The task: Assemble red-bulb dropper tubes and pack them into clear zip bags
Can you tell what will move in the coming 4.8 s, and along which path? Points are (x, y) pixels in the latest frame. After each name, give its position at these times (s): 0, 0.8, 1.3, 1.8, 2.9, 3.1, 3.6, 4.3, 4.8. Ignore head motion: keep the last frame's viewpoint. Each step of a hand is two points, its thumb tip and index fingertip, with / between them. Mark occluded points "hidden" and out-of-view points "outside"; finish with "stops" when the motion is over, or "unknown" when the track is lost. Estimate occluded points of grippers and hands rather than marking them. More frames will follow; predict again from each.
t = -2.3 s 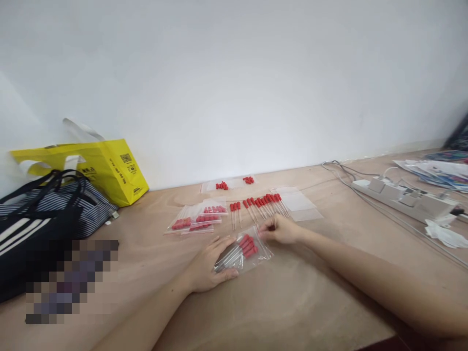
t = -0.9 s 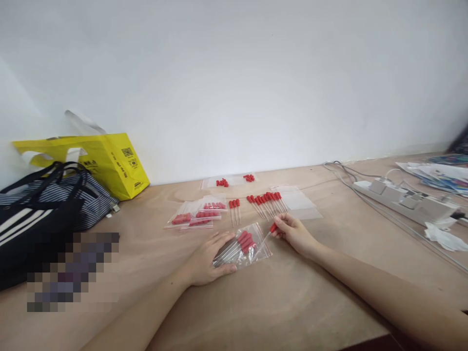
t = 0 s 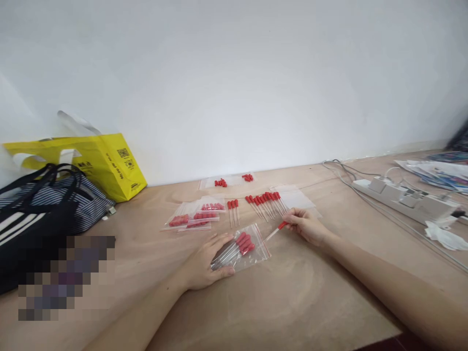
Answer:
clear zip bag of red droppers: (241, 249) (237, 248) (241, 248) (246, 230) (237, 225) (236, 225) (237, 222) (237, 224) (238, 228)
red-bulb dropper: (276, 231) (246, 241) hidden hidden hidden hidden hidden hidden hidden
left hand: (233, 270)/(234, 238) (234, 270)/(235, 236) (226, 259)/(236, 240) (226, 225)/(238, 224) (226, 242)/(229, 242) (226, 242)/(229, 244) (234, 237)/(238, 237) (230, 238)/(233, 239) (223, 244)/(226, 247)
right hand: (283, 218)/(288, 220) (253, 253)/(258, 247) (267, 248)/(259, 233) (265, 250)/(263, 237) (254, 232)/(253, 232) (254, 232)/(255, 232) (252, 233)/(256, 237) (252, 233)/(254, 237) (250, 235)/(243, 229)

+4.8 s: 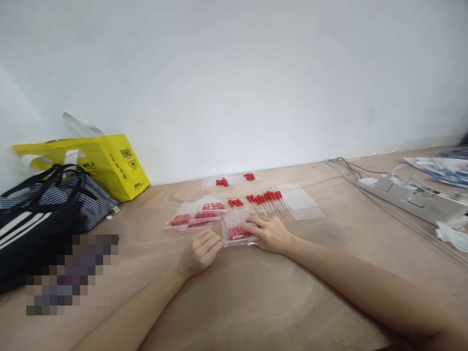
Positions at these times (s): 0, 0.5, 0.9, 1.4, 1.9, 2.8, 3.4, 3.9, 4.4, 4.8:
clear zip bag of red droppers: (237, 228) (277, 203) (299, 202) (309, 202) stops
clear zip bag: hidden hidden hidden hidden (308, 182) (235, 238) (234, 242) (236, 242) (225, 241) (226, 243)
left hand: (224, 243)/(226, 246) (228, 259)/(237, 237) (229, 259)/(238, 237) unknown
right hand: (251, 234)/(244, 229) (294, 209)/(283, 199) (321, 207)/(304, 200) (302, 194)/(305, 196) (320, 178)/(321, 181) (251, 262)/(249, 247) (253, 257)/(250, 256) (254, 266)/(249, 262) (250, 282)/(239, 259) (254, 288)/(235, 255)

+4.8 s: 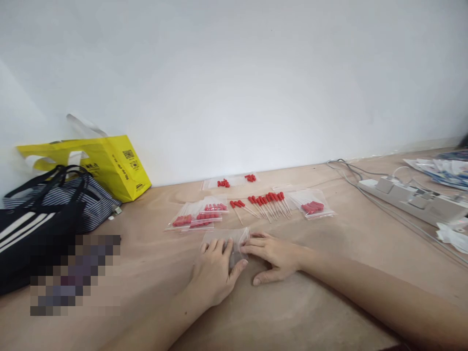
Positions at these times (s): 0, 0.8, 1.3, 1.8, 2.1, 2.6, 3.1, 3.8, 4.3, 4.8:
clear zip bag: (228, 244) (235, 246) (235, 246) (243, 242) (242, 242) stops
red-bulb dropper: (248, 209) (243, 205) (254, 209) (258, 232) (249, 240) (241, 247) (240, 248) (240, 247) (241, 247) hidden
red-bulb dropper: (236, 212) (236, 212) (236, 212) (236, 212) (236, 212) (236, 212) (237, 203) (277, 222) (276, 226) (252, 244)
left hand: (246, 263)/(236, 244) (240, 264)/(237, 233) (242, 263)/(239, 234) (249, 257)/(244, 232) (249, 256)/(244, 236) (234, 260)/(237, 241) stops
right hand: (257, 289)/(238, 256) (234, 208)/(238, 204) (250, 202)/(253, 187) (262, 223)/(262, 222) (253, 237)/(257, 232) (257, 230)/(253, 234) (234, 205)/(235, 202) (286, 203)/(288, 209) (283, 205)/(287, 212) (259, 243)/(258, 241)

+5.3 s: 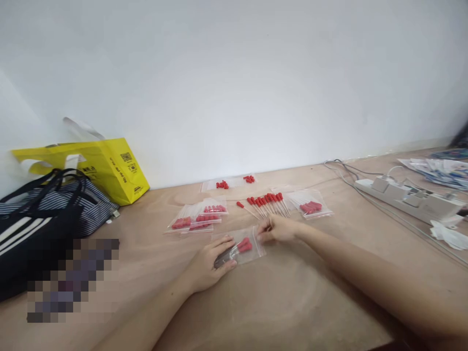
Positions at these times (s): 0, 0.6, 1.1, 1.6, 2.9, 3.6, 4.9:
red-bulb dropper: (246, 210) (235, 199) (276, 224) (257, 238) hidden hidden hidden
red-bulb dropper: (254, 207) (254, 207) (254, 207) (254, 207) (252, 206) (276, 221) (249, 234)
right hand: (257, 240)/(256, 243) (240, 201)/(238, 200) (286, 209)/(287, 210) (264, 237)/(267, 233) (249, 192)/(250, 194) (286, 200)/(288, 205) (258, 221)/(262, 224)

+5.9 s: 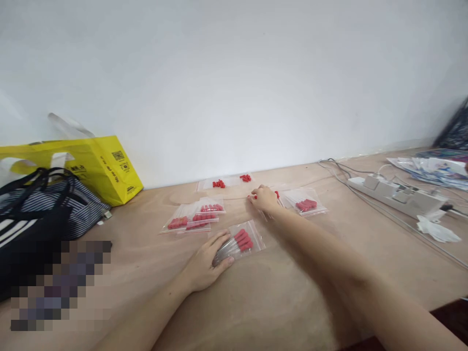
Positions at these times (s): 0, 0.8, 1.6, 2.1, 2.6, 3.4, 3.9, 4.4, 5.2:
clear zip bag: (238, 242) (240, 242) (238, 241) (238, 241) (246, 249) (246, 221) stops
red-bulb dropper: (254, 203) (272, 222) (261, 233) (251, 243) hidden hidden hidden hidden hidden
left hand: (231, 258)/(232, 236) (230, 256)/(232, 240) (230, 256)/(231, 234) (230, 257)/(231, 234) (231, 257)/(239, 238) (234, 241)/(238, 236) (230, 236)/(233, 238) stops
right hand: (251, 198)/(251, 198) (281, 201)/(283, 206) (266, 219)/(273, 221) (257, 245)/(254, 244) (263, 242)/(265, 242) (262, 233)/(258, 235) (259, 230)/(259, 232) stops

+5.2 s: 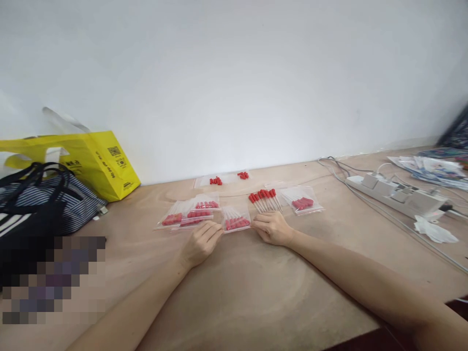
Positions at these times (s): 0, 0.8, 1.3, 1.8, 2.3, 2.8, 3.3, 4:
clear zip bag: (235, 219) (270, 189) (288, 197) stops
empty clear zip bag: hidden hidden hidden hidden (239, 238) (231, 234) (226, 230) (227, 231)
left hand: (224, 233)/(226, 235) (223, 235)/(228, 225) (224, 235)/(228, 233) (224, 235)/(228, 234) (227, 250)/(236, 241) (235, 254)/(237, 236) (235, 245)/(244, 242) (237, 244)/(234, 251)
right hand: (256, 226)/(252, 229) (285, 195)/(284, 197) (303, 191)/(306, 198) unknown

